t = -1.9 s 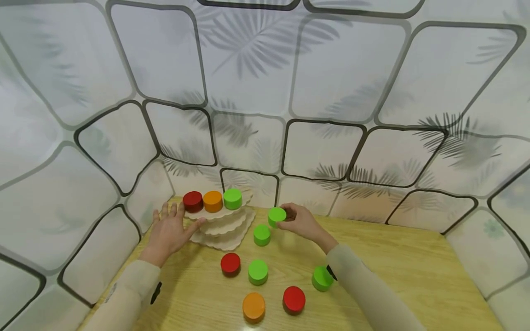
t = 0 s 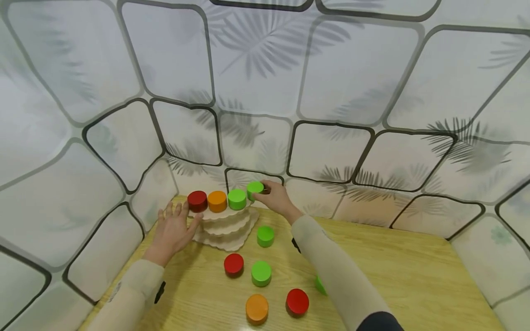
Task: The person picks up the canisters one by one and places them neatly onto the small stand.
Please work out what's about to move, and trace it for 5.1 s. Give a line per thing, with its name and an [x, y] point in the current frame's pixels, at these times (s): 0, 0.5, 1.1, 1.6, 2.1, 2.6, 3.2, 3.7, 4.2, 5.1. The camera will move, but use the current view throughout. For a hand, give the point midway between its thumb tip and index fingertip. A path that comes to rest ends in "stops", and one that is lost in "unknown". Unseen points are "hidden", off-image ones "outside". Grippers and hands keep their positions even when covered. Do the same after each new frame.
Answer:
right hand: [252, 191] [250, 188] [248, 187] [248, 187] [257, 188] [277, 202] [299, 225] [317, 248] [326, 268] [328, 277]

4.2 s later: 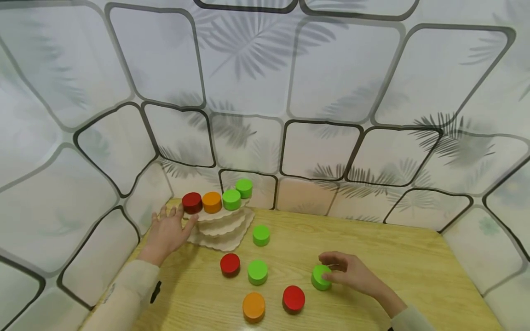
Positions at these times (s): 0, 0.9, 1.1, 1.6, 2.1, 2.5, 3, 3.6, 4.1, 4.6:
green round canister: [321, 277] [321, 277] [322, 277] [321, 276] [321, 276] [318, 271] [297, 256] [270, 246] [254, 235] [240, 232]
right hand: [321, 265] [323, 273] [323, 274] [323, 274] [322, 274] [318, 268] [298, 254] [271, 245] [253, 236] [240, 232]

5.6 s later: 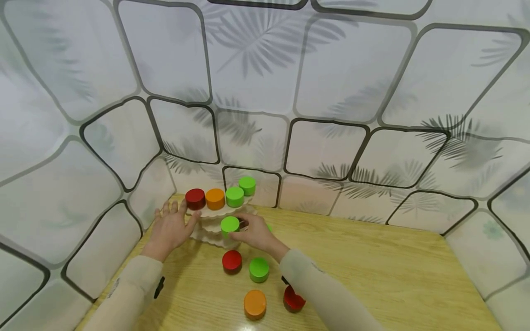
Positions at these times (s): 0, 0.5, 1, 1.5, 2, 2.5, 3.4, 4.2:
green round canister: [230, 227] [227, 225] [226, 225] [224, 224] [219, 223] [215, 223] stops
right hand: [229, 226] [226, 225] [227, 225] [228, 225] [224, 224] [220, 225] [218, 225] [240, 222]

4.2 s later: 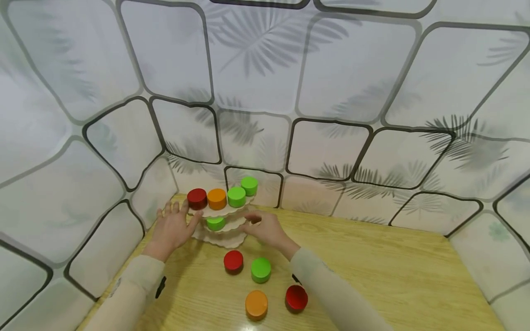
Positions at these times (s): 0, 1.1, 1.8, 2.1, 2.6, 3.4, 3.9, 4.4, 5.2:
green round canister: [267, 232] [267, 232] [265, 233] [264, 233] [265, 233] [259, 226] [248, 223] [240, 221] [238, 221]
right hand: [241, 222] [263, 226] [265, 230] [266, 231] [265, 232] [258, 225] [248, 220] [241, 218] [236, 219]

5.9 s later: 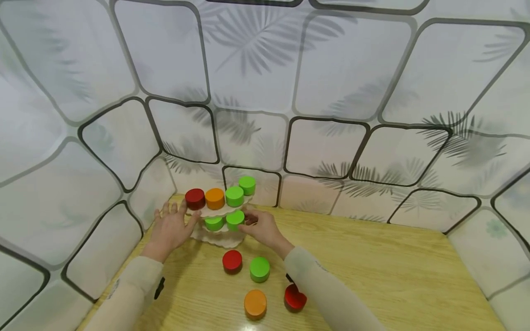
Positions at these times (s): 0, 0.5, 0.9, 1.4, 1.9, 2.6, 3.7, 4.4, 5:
right hand: [239, 219] [238, 218] [237, 216] [235, 217] [234, 217] [244, 226] [260, 254] [259, 263] [260, 265]

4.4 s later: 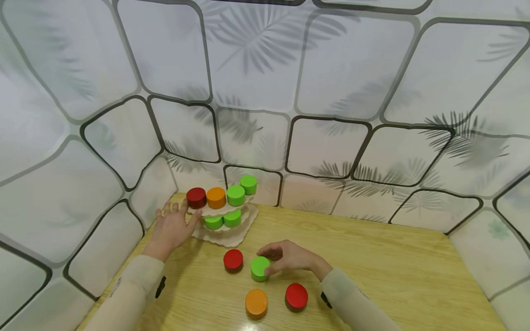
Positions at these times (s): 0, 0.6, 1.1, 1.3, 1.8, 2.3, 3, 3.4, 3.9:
green round canister: [260, 268] [260, 268] [260, 267] [260, 267] [260, 256] [258, 238] [256, 222] [255, 216] [251, 214]
right hand: [260, 262] [261, 264] [260, 264] [260, 264] [259, 255] [257, 237] [258, 220] [255, 214] [251, 212]

